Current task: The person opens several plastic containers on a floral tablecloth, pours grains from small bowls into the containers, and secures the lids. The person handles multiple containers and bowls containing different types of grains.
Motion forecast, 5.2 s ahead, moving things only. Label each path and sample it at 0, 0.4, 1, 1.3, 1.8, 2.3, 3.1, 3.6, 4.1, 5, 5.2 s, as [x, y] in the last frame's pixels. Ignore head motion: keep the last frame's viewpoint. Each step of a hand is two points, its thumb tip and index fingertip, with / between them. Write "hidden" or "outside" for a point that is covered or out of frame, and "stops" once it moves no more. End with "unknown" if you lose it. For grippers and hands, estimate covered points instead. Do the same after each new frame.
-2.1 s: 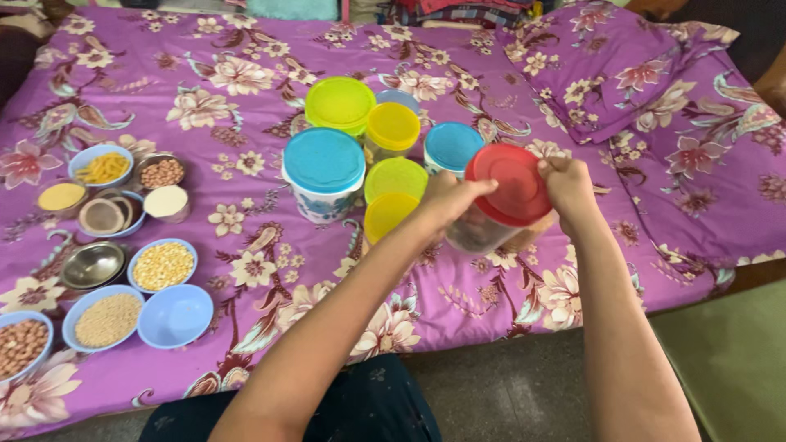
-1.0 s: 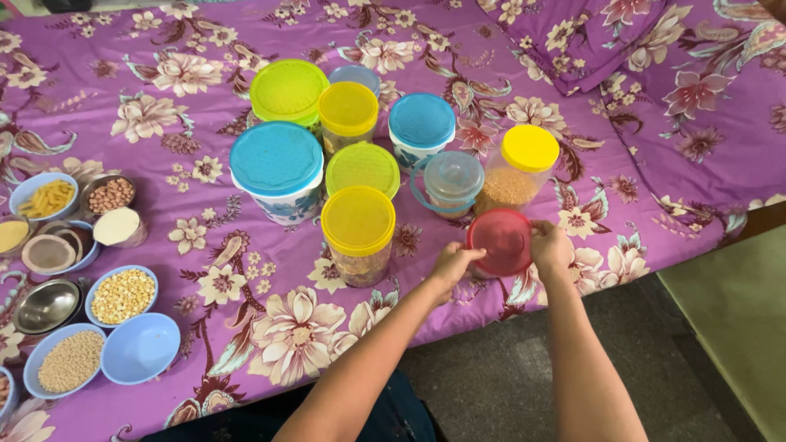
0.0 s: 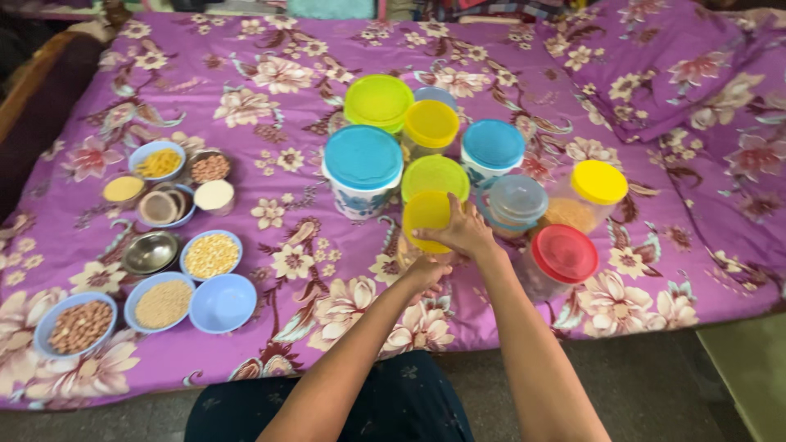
clear plastic peanut jar: [425, 243] [411, 247] [326, 241] [320, 247] [332, 246] [317, 249] [309, 247] [308, 247] [308, 248] [300, 238] [298, 236]
translucent yellow lid: [432, 221] [410, 217] [337, 225] [334, 232] [363, 236] [340, 238] [327, 234] [321, 233] [320, 234] [310, 220] [318, 216]
left hand: [451, 268]/[445, 263] [395, 270]/[381, 253] [351, 265]/[296, 212] [344, 271]/[295, 217] [362, 273]/[327, 217] [346, 277]/[303, 223] [333, 272]/[285, 219] [333, 271]/[284, 220] [332, 272]/[282, 220] [318, 263]/[260, 219] [313, 263]/[257, 221]
right hand: [417, 237]/[454, 192] [385, 242]/[427, 188] [306, 228]/[368, 202] [302, 239]/[366, 206] [343, 247]/[374, 217] [303, 234]/[352, 191] [319, 266]/[323, 194] [308, 261]/[319, 195] [293, 255]/[326, 189] [295, 234]/[319, 179] [302, 224]/[333, 177]

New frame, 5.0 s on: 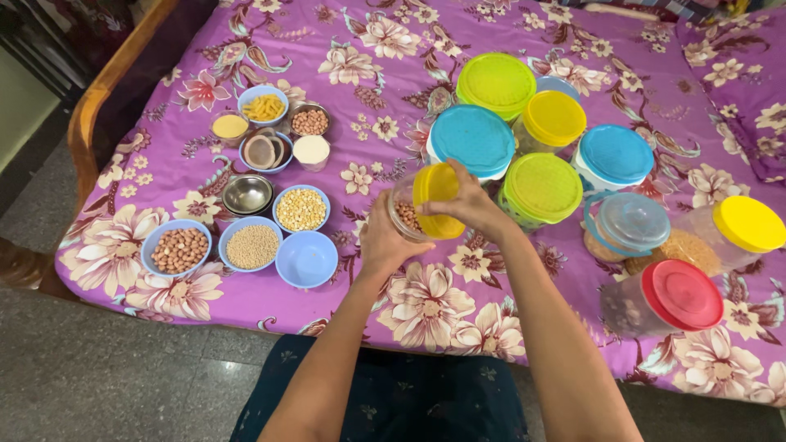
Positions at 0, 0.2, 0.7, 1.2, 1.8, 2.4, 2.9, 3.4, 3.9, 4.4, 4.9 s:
translucent yellow lid: [440, 201] [450, 199] [472, 216] [467, 252] [457, 258] stops
light blue plastic bowl: [177, 249] [177, 249] [177, 249] [177, 249] [177, 249] [177, 249] [169, 247] [185, 231] [270, 191] [369, 144] [419, 136]
left hand: [433, 246]/[384, 188] [429, 246]/[380, 190] [427, 244]/[374, 188] [424, 242]/[373, 185] [369, 239]/[355, 209] [215, 249]/[215, 247] [167, 267]/[164, 280] [167, 255]/[170, 258] [230, 205]/[241, 205] [339, 154]/[335, 160] [389, 141]/[386, 144]
right hand: [423, 212]/[451, 159] [434, 204]/[466, 160] [459, 214]/[492, 186] [442, 252]/[484, 219] [435, 264]/[467, 241] [325, 262]/[340, 259] [238, 257]/[243, 255] [219, 228]/[228, 231] [298, 164]/[292, 176] [399, 135]/[391, 132] [455, 143]/[453, 132]

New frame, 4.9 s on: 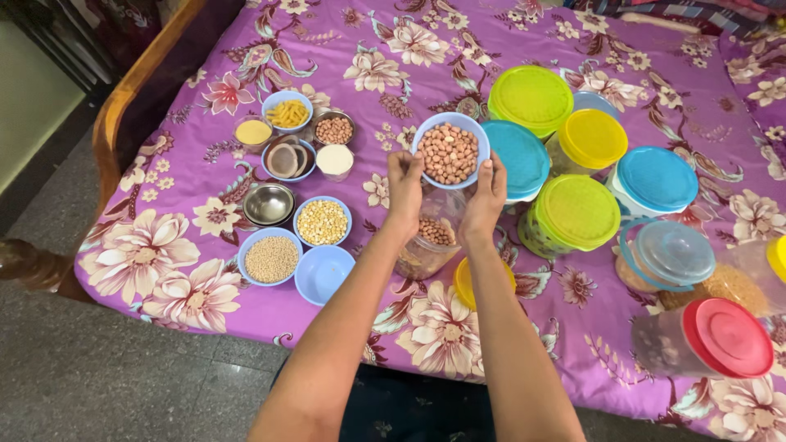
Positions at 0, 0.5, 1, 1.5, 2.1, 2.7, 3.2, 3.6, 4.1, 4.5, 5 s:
light blue plastic bowl: [450, 151] [454, 151] [456, 155] [451, 161] [452, 160] [451, 160] [450, 161] [450, 163] stops
left hand: [419, 156]/[415, 159] [420, 154]/[416, 147] [423, 156]/[420, 137] [418, 163]/[416, 142] [419, 163]/[417, 142] [412, 165]/[415, 142] [411, 167]/[416, 142] [411, 168]/[412, 147] [413, 168]/[412, 142] [413, 173]/[418, 150] [411, 174]/[416, 151]
right hand: [490, 162]/[487, 149] [488, 166]/[486, 151] [489, 172]/[490, 155] [487, 176]/[486, 161] stops

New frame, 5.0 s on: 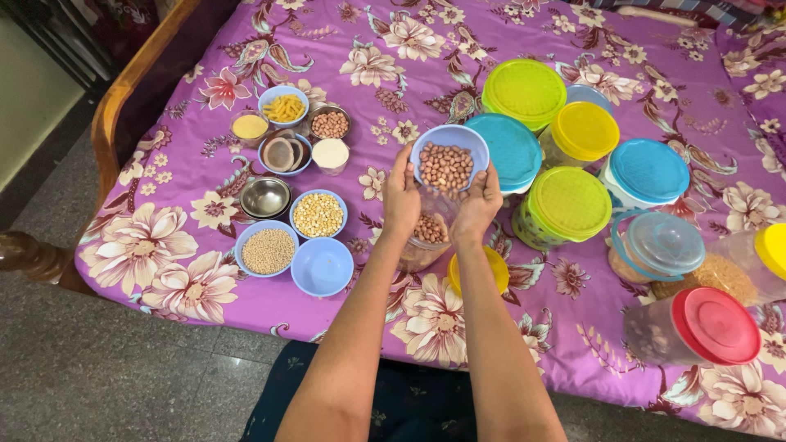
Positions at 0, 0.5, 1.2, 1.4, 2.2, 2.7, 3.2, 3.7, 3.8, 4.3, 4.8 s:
left hand: [409, 166]/[414, 143] [410, 165]/[414, 143] [411, 167]/[415, 142] [411, 167]/[415, 143] [409, 166]/[415, 143] [408, 166]/[411, 142] [407, 166]/[413, 144] [406, 170]/[408, 152] [407, 169]/[409, 153] [405, 168]/[409, 153] [399, 161]/[399, 151]

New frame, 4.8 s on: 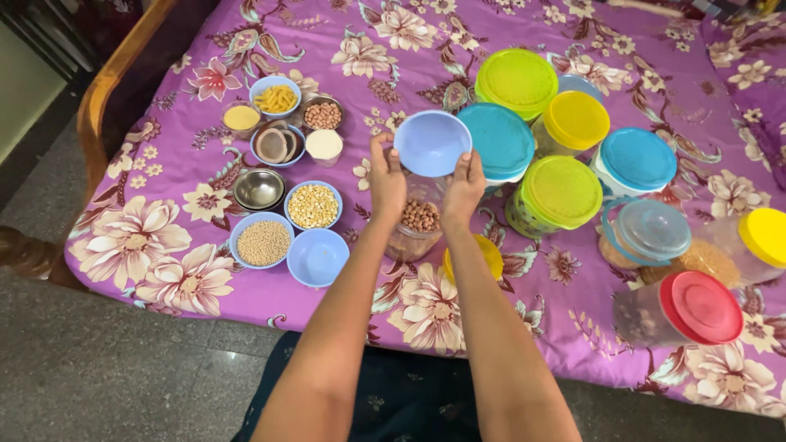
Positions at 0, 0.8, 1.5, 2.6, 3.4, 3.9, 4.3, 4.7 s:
translucent yellow lid: [473, 260] [473, 260] [473, 260] [473, 260] [467, 264] [506, 234] [485, 196] [427, 194]
light blue plastic bowl: [432, 144] [320, 232] [318, 252] [320, 260] stops
left hand: [394, 150]/[395, 140] [297, 234]/[289, 224] [300, 244]/[285, 231] [432, 274]/[429, 271] [448, 261]/[442, 262] [489, 243]/[485, 236] [476, 206]/[452, 183] [411, 199]/[389, 181]
right hand: [469, 154]/[463, 143] [347, 220]/[349, 222] [327, 260]/[345, 240] [460, 282]/[459, 272] [482, 265]/[499, 257] [538, 238]/[549, 230] [515, 208]/[526, 200] [457, 200]/[466, 190]

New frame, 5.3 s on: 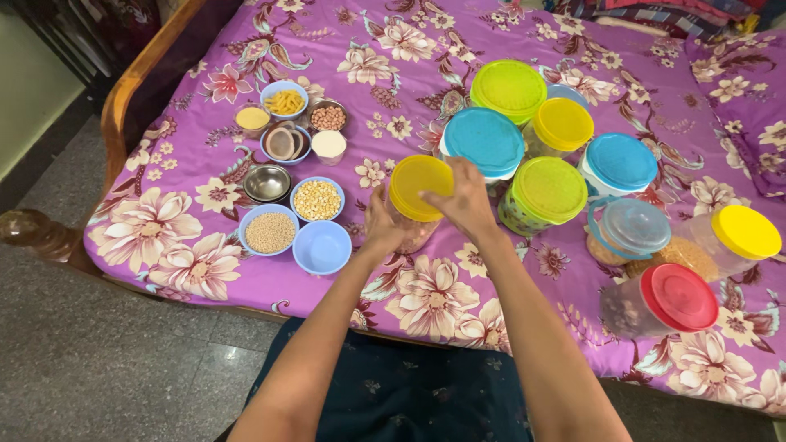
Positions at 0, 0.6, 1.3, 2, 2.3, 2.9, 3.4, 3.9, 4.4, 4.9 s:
clear plastic peanut jar: [414, 214] [413, 211] [416, 214] [417, 217] [416, 217] [415, 217] [415, 218] [416, 218] [414, 221] [447, 231]
translucent yellow lid: [422, 188] [429, 192] [430, 198] [432, 203] [432, 204] [431, 204] [429, 205] [427, 203] [425, 202] [462, 211]
left hand: [423, 235]/[380, 184] [437, 235]/[398, 174] [439, 238]/[402, 178] [440, 244]/[400, 184] [439, 244]/[402, 185] [440, 245]/[400, 185] [440, 245]/[398, 186] [439, 243]/[397, 186] [435, 245]/[397, 187] [468, 257]/[430, 193]
right hand: [423, 197]/[446, 158] [421, 225]/[420, 157] [417, 224]/[439, 163] [416, 230]/[439, 161] [425, 242]/[432, 165] [426, 242]/[433, 167] [417, 236]/[435, 162] [410, 230]/[441, 162] [408, 230]/[441, 165] [439, 242]/[484, 177]

